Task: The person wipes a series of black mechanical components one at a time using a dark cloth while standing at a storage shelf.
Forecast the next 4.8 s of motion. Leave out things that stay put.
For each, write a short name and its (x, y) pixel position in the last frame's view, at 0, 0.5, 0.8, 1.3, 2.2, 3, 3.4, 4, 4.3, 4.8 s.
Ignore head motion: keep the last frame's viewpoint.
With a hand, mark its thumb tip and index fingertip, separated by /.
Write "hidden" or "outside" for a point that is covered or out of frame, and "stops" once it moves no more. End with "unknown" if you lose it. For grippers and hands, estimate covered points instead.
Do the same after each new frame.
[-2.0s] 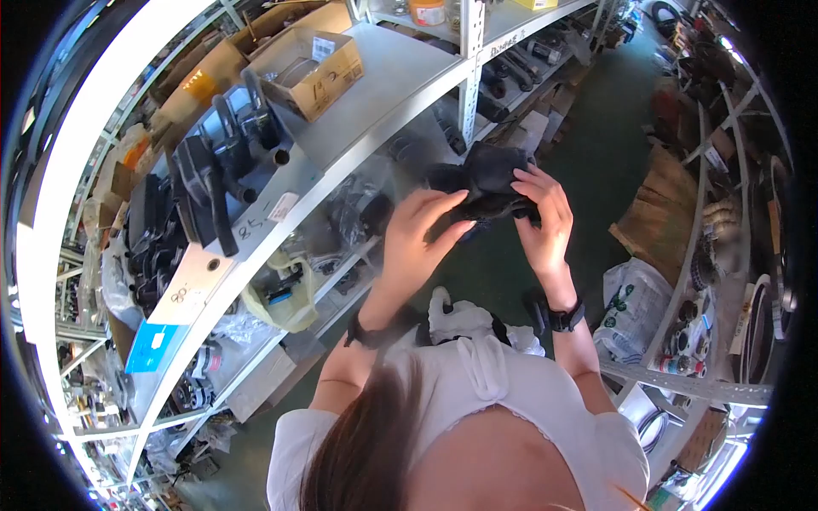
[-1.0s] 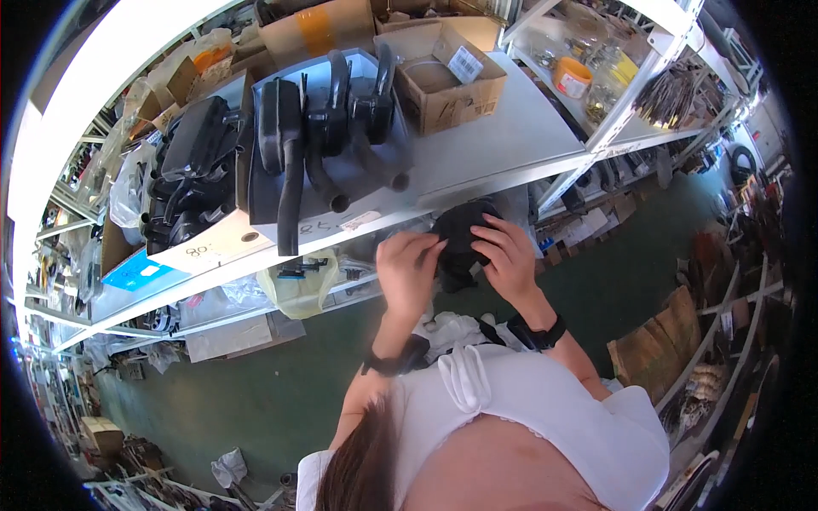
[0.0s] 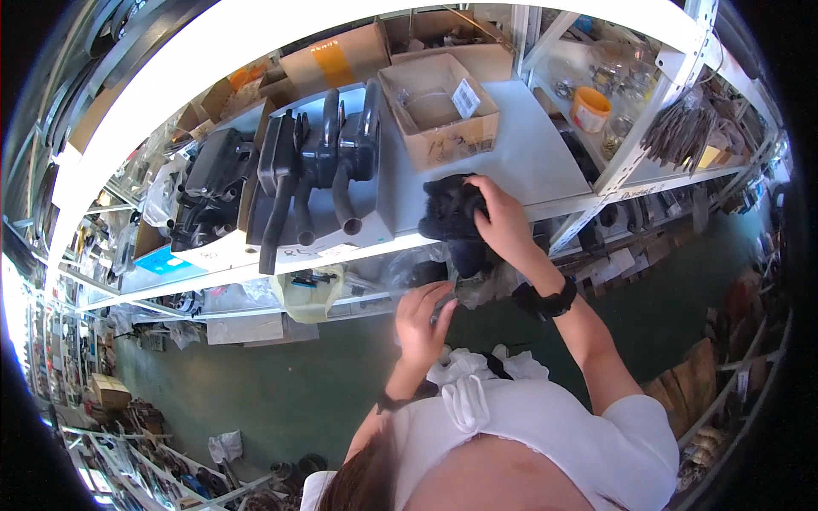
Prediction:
dark cloth: (452, 220) (535, 207) (528, 93) (506, 120) (443, 209) (490, 241) (466, 245) (539, 232) (513, 245) (430, 251)
left hand: (454, 305)/(449, 289) (486, 283)/(483, 268) (439, 251)/(433, 227) (472, 279)/(464, 252) (447, 293)/(443, 268) (481, 279)/(473, 250) (452, 271)/(444, 250) (526, 252)/(524, 232) (497, 261)/(495, 244) (423, 287)/(410, 262)
right hand: (478, 211)/(473, 185) (569, 205)/(562, 177) (553, 88)/(561, 69) (542, 140)/(535, 122) (488, 237)/(477, 215) (515, 255)/(500, 244) (482, 252)/(467, 246) (555, 248)/(543, 233) (531, 251)/(516, 242) (440, 270)/(431, 263)

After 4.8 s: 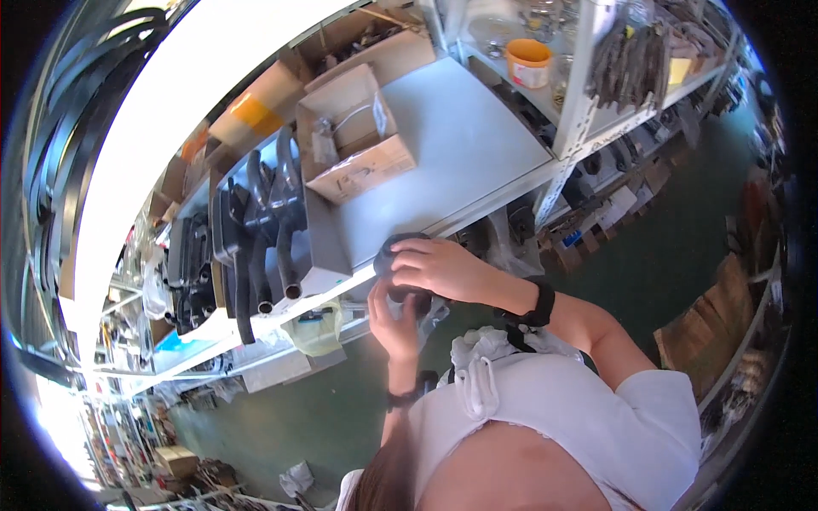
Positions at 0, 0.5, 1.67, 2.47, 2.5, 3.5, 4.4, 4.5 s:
dark cloth: (401, 266) (508, 214) (415, 267) (518, 217) (516, 217) (415, 264) (408, 248) (410, 244)
left hand: (408, 300)/(387, 281) (510, 244)/(493, 216) (421, 306)/(394, 285) (526, 270)/(501, 234) (523, 271)/(499, 235) (447, 320)/(426, 294) (444, 316)/(430, 294) (429, 307)/(412, 288)
right hand: (414, 284)/(402, 280) (534, 220)/(517, 211) (422, 278)/(410, 273) (541, 214)/(521, 207) (539, 217)/(519, 209) (435, 243)/(413, 233) (422, 228)/(414, 205) (422, 233)/(416, 210)

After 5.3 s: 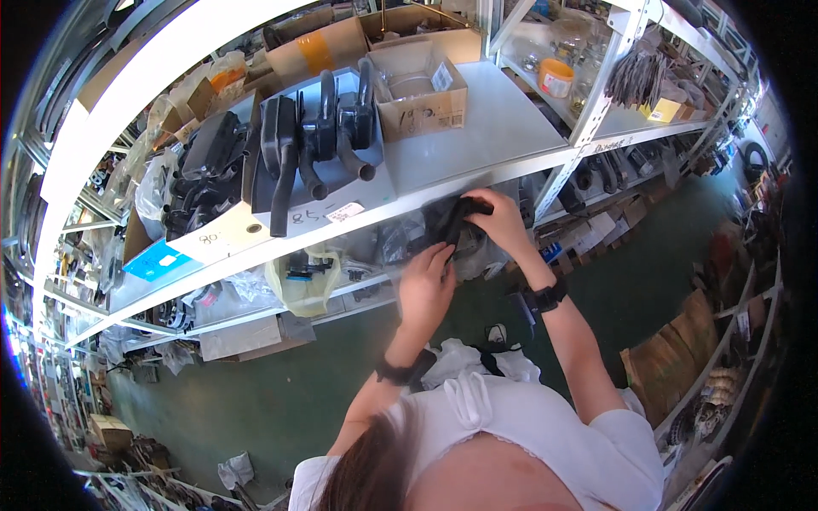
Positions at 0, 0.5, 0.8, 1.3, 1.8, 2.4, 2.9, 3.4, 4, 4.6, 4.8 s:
dark cloth: (450, 221) (422, 169) (427, 172) (456, 171) (492, 115) (491, 87) (499, 141) (468, 169) (517, 157) (594, 248) (605, 249)
left hand: (447, 268)/(449, 249) (468, 232)/(459, 198) (451, 251)/(445, 221) (473, 220)/(450, 187) (505, 157)/(498, 156) (486, 103)/(488, 104) (492, 184)/(493, 165) (463, 210)/(462, 186) (503, 197)/(505, 170) (577, 269)/(577, 261) (585, 258)/(585, 251)
right hand: (469, 217)/(466, 197) (449, 162)/(442, 143) (445, 155)/(442, 136) (495, 178)/(494, 154) (520, 136)/(522, 121) (508, 104)/(506, 97) (525, 173)/(520, 157) (503, 219)/(495, 194) (548, 207)/(550, 185) (608, 258)/(615, 244) (616, 258)/(623, 247)

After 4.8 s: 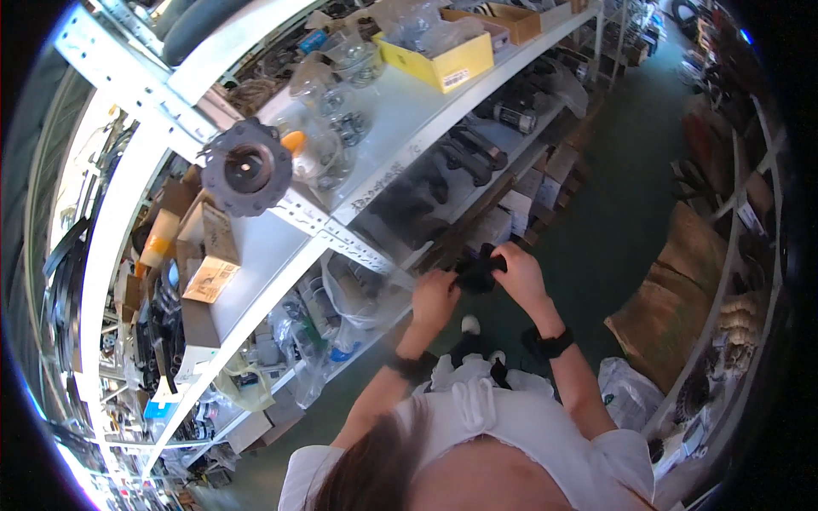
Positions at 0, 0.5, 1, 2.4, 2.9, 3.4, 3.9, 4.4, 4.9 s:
dark cloth: (477, 270) (534, 206) (534, 162) (362, 208) (425, 182) (378, 234) (394, 221) (491, 141) (439, 178)
left hand: (454, 290)/(454, 281) (488, 217)/(488, 201) (518, 180)/(512, 131) (375, 220)/(376, 223) (422, 188)/(416, 191) (385, 248)/(383, 250) (397, 230)/(399, 237) (486, 140)/(482, 150) (440, 188)/(435, 194)
right hand: (494, 273)/(497, 258) (549, 197)/(546, 177) (561, 154)/(549, 137) (373, 211)/(365, 196) (427, 180)/(422, 165) (384, 236)/(376, 224) (403, 219)/(393, 206) (488, 130)/(489, 120) (436, 171)/(438, 159)

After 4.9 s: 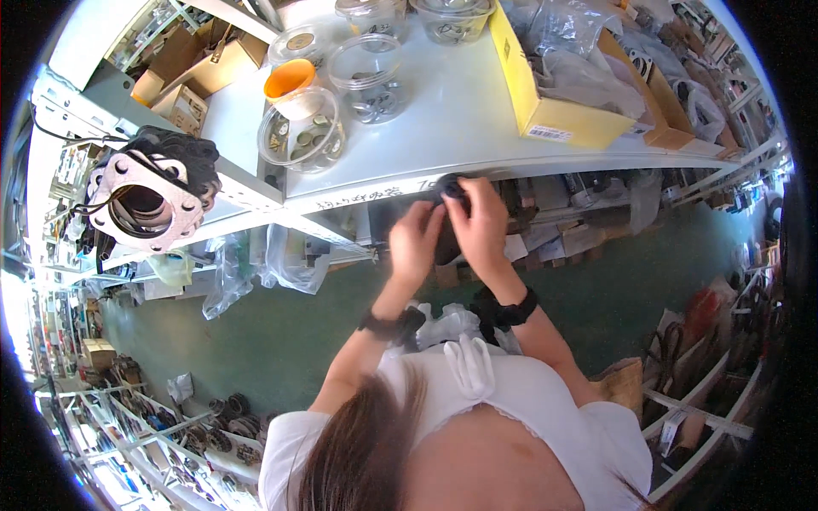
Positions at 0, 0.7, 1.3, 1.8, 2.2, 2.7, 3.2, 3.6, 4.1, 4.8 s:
dark cloth: (447, 204) (475, 197) (383, 195) (466, 176) (582, 187) (599, 183) (594, 184) (594, 185) (582, 187) (472, 193)
left hand: (440, 213)/(433, 211) (470, 202)/(463, 201) (394, 226)/(365, 202) (459, 207)/(448, 174) (574, 192)/(581, 154) (509, 143)/(483, 99) (529, 128)/(486, 108) (549, 134)/(506, 118) (536, 193)/(522, 156) (478, 234)/(465, 199)
right hand: (449, 199)/(460, 187) (480, 192)/(491, 175) (389, 203)/(394, 187) (465, 180)/(477, 166) (583, 167)/(595, 162) (606, 163)/(612, 163) (602, 165)/(608, 161) (605, 167)/(611, 161) (590, 172)/(597, 169) (472, 196)/(479, 177)

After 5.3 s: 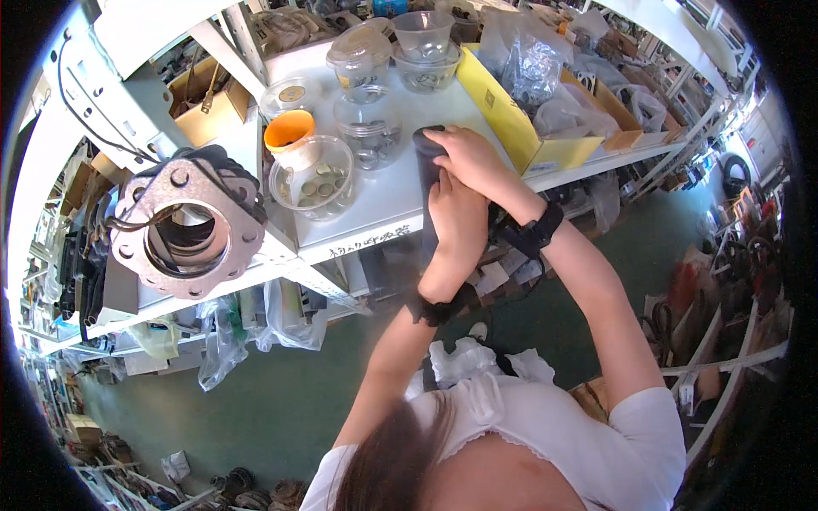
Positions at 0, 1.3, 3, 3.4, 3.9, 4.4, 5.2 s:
dark cloth: (428, 166) (476, 175) (456, 194) (508, 202) (592, 193) (560, 172) (501, 211)
left hand: (473, 190)/(466, 176) (465, 206)/(467, 176) (461, 266)/(455, 253) (506, 246)/(490, 228) (568, 220)/(556, 196) (551, 214)/(542, 200) (498, 235)/(497, 232)
right hand: (437, 162)/(428, 135) (433, 121)/(432, 121) (463, 213)/(453, 195) (513, 204)/(518, 193) (592, 198)/(602, 178) (564, 191)/(563, 167) (502, 225)/(506, 210)

